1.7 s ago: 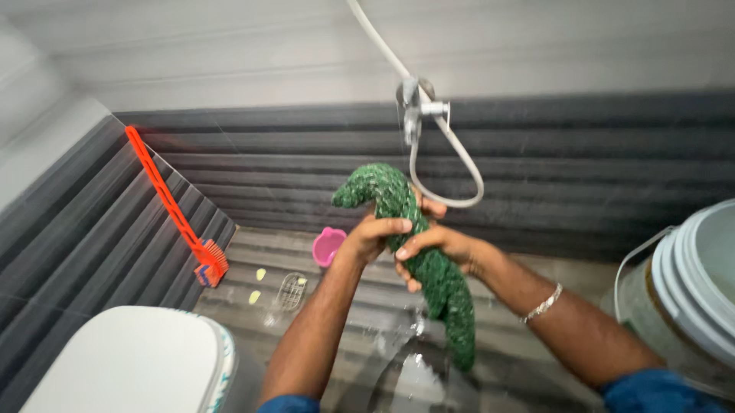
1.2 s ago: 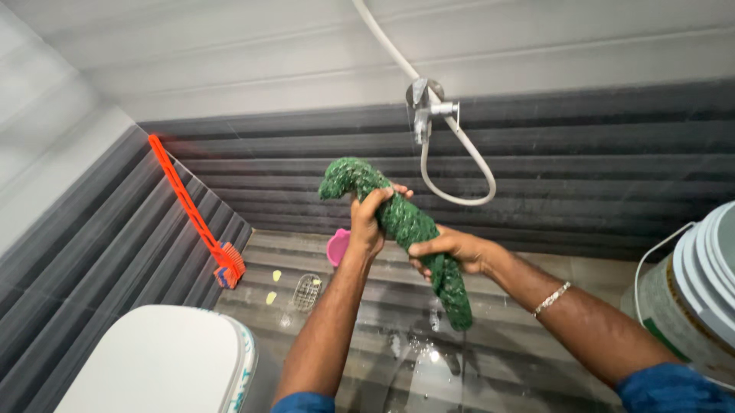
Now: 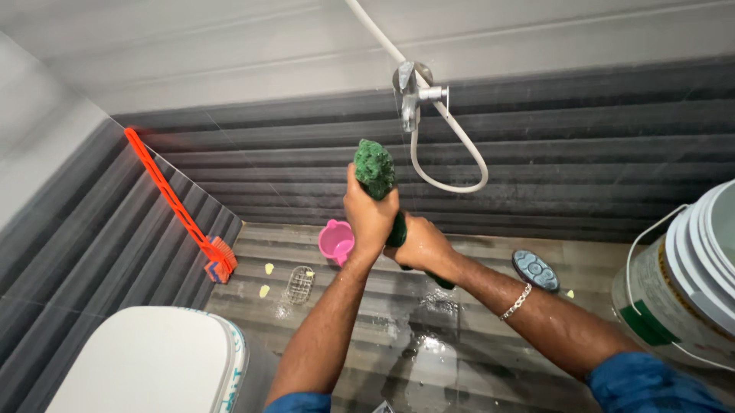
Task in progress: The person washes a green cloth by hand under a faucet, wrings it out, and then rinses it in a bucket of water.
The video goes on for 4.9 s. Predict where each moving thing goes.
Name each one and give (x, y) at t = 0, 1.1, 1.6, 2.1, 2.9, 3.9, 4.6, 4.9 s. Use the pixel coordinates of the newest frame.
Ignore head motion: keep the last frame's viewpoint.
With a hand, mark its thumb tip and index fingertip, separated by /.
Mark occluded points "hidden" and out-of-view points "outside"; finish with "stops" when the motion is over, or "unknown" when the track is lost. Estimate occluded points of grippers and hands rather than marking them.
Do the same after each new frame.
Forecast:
green knitted cloth: (388, 206) (396, 205) (404, 211) (418, 211) (410, 198) (424, 209) (420, 206) (415, 205)
left hand: (393, 183)/(369, 164) (397, 171)/(373, 163) (406, 173)/(381, 160) (379, 188)/(421, 160) (400, 181)/(406, 158) (431, 189)/(421, 188) (429, 196)/(418, 195) (423, 191)/(415, 193)
right hand: (383, 247)/(392, 225) (397, 249)/(404, 226) (401, 259)/(401, 247) (427, 238)/(402, 237) (427, 227)/(416, 226) (422, 247)/(426, 235) (426, 248)/(436, 221) (427, 247)/(436, 228)

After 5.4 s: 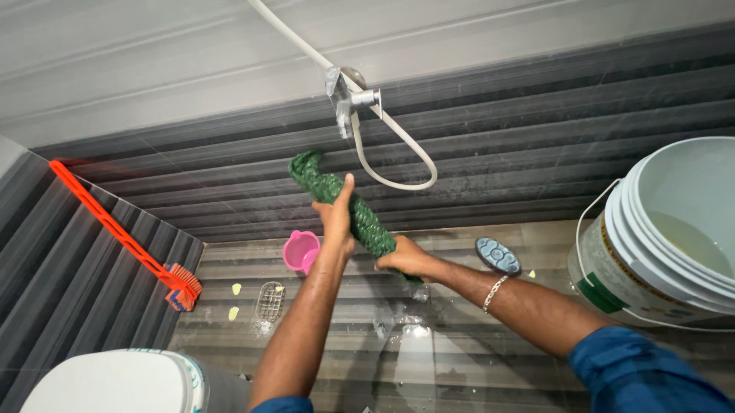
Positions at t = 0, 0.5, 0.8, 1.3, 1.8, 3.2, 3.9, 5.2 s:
green knitted cloth: (358, 216) (351, 227) (362, 242) (378, 240) (380, 267) (419, 283) (384, 222) (405, 239)
left hand: (347, 182)/(326, 191) (375, 241)/(307, 195) (358, 211)/(334, 191) (362, 242)/(359, 225) (387, 247)/(380, 240) (422, 248)/(429, 257) (383, 209)/(382, 204) (380, 214)/(401, 226)
right hand: (377, 266)/(380, 262) (360, 246)/(354, 260) (370, 269)/(364, 275) (399, 253)/(393, 239) (414, 233)/(401, 216) (395, 190)/(411, 186) (397, 192)/(407, 137) (406, 196)/(399, 197)

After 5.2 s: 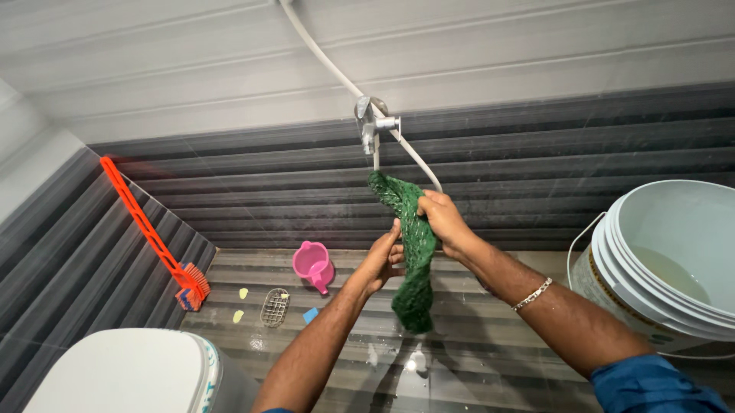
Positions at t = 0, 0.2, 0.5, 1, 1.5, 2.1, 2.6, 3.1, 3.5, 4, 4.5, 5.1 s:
green knitted cloth: (415, 247) (417, 256) (413, 252) (419, 257) (403, 247) (396, 250) (390, 225) (403, 248) (395, 248) (419, 257) (439, 261) (443, 270)
white stacked plastic buckets: (661, 268) (661, 268) (661, 268) (661, 268) (661, 268) (661, 268) (661, 268) (661, 268) (654, 261) (687, 266) (682, 264) (630, 259)
left hand: (394, 222)/(412, 235) (408, 233)/(417, 235) (394, 243)/(390, 234) (366, 231)/(359, 226) (377, 221)/(374, 220) (389, 212)/(378, 222) (377, 191)/(374, 209) (380, 194)/(372, 219) (377, 195)/(370, 217) (417, 209)/(397, 227) (444, 218)/(424, 234) (449, 221)/(426, 237)
right hand: (419, 207)/(413, 207) (417, 209)/(407, 203) (413, 210)/(411, 215) (407, 204)/(404, 213) (430, 200)/(426, 194) (425, 199)/(424, 192) (473, 186)/(490, 179) (593, 180)/(656, 167) (587, 213)/(609, 218) (600, 219)/(614, 217) (588, 228)/(599, 225) (547, 235)/(557, 230)

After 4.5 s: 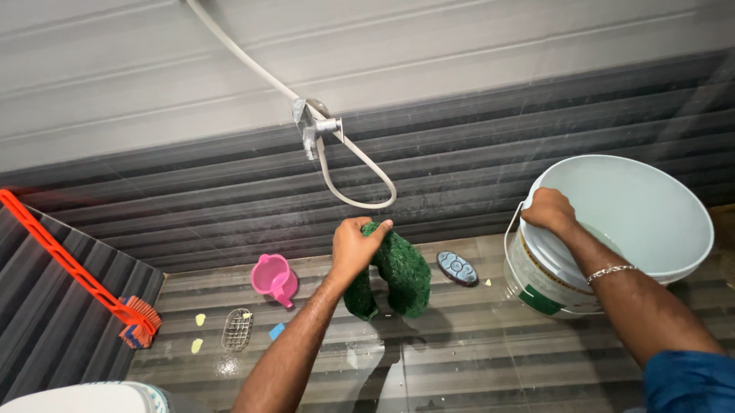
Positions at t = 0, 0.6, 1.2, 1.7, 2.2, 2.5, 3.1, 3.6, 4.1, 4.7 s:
green knitted cloth: (390, 266) (396, 275) (374, 289) (314, 320) (298, 336) (297, 333) (304, 329) (289, 290) (310, 320) (306, 321)
white stacked plastic buckets: (609, 235) (563, 238) (464, 251) (389, 284) (381, 302) (380, 306) (383, 296) (383, 295) (381, 291) (367, 295)
left hand: (389, 222)/(373, 241) (394, 225)/(374, 244) (385, 224)/(369, 233) (333, 267)/(323, 255) (316, 295)/(318, 285) (321, 279)/(314, 278) (324, 277)/(313, 280) (297, 219)/(278, 237) (335, 249)/(325, 249) (332, 247)/(322, 250)
right hand: (528, 211)/(537, 207) (493, 223)/(501, 217) (414, 258)/(420, 251) (362, 327)/(363, 314) (358, 366)/(359, 351) (360, 380)/(357, 364) (374, 367)/(369, 355) (370, 367)/(360, 353) (347, 370)/(357, 351) (392, 331)/(362, 317)

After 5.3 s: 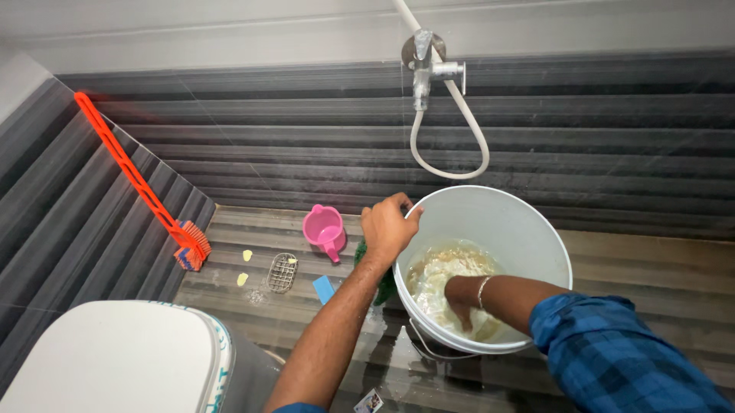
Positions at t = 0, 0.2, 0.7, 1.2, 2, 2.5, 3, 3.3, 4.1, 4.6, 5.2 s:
green knitted cloth: (381, 285) (386, 284) (384, 284) (384, 286) (388, 285) (383, 275) (381, 213) (420, 207) (526, 178) (546, 199) (492, 191)
white stacked plastic buckets: (480, 272) (483, 271) (490, 277) (496, 286) (507, 288) (510, 298) (533, 303) stops
left hand: (422, 208)/(409, 211) (423, 209)/(411, 212) (424, 209)/(411, 212) (424, 213)/(411, 214) (427, 212)/(412, 214) (411, 195)/(393, 213) (384, 114)/(366, 127) (395, 87)/(384, 102) (516, 130)/(453, 131) (533, 131)/(505, 132) (479, 117)/(457, 143)
right hand: (463, 339)/(438, 316) (446, 347)/(419, 331) (451, 282)/(430, 265) (419, 314)/(413, 305) (477, 239)/(466, 183) (477, 254)/(461, 198) (462, 214)/(461, 182) (418, 214)/(416, 188) (570, 108)/(595, 93) (586, 100)/(648, 85) (539, 204)/(534, 185)

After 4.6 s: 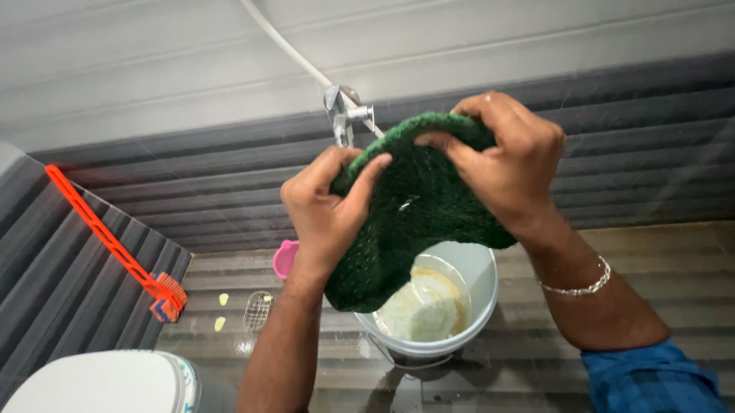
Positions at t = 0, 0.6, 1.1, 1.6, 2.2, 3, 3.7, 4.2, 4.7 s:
green knitted cloth: (408, 206) (405, 207) (398, 211) (409, 223) (403, 240) (418, 231) (389, 217) (395, 222) (394, 224)
left hand: (383, 158)/(365, 161) (365, 151)/(357, 172) (338, 163)/(334, 181) (366, 201)/(340, 187) (369, 195)/(383, 206) (350, 181)/(375, 180) (299, 158)/(318, 160) (303, 163)/(317, 167) (307, 166)/(321, 171)
right hand: (422, 131)/(456, 117) (455, 214)/(451, 198) (465, 135)/(465, 146) (428, 161)/(437, 176) (415, 166)/(409, 190) (426, 138)/(409, 168) (425, 162)/(408, 174) (430, 152)/(412, 176) (428, 157)/(410, 177)

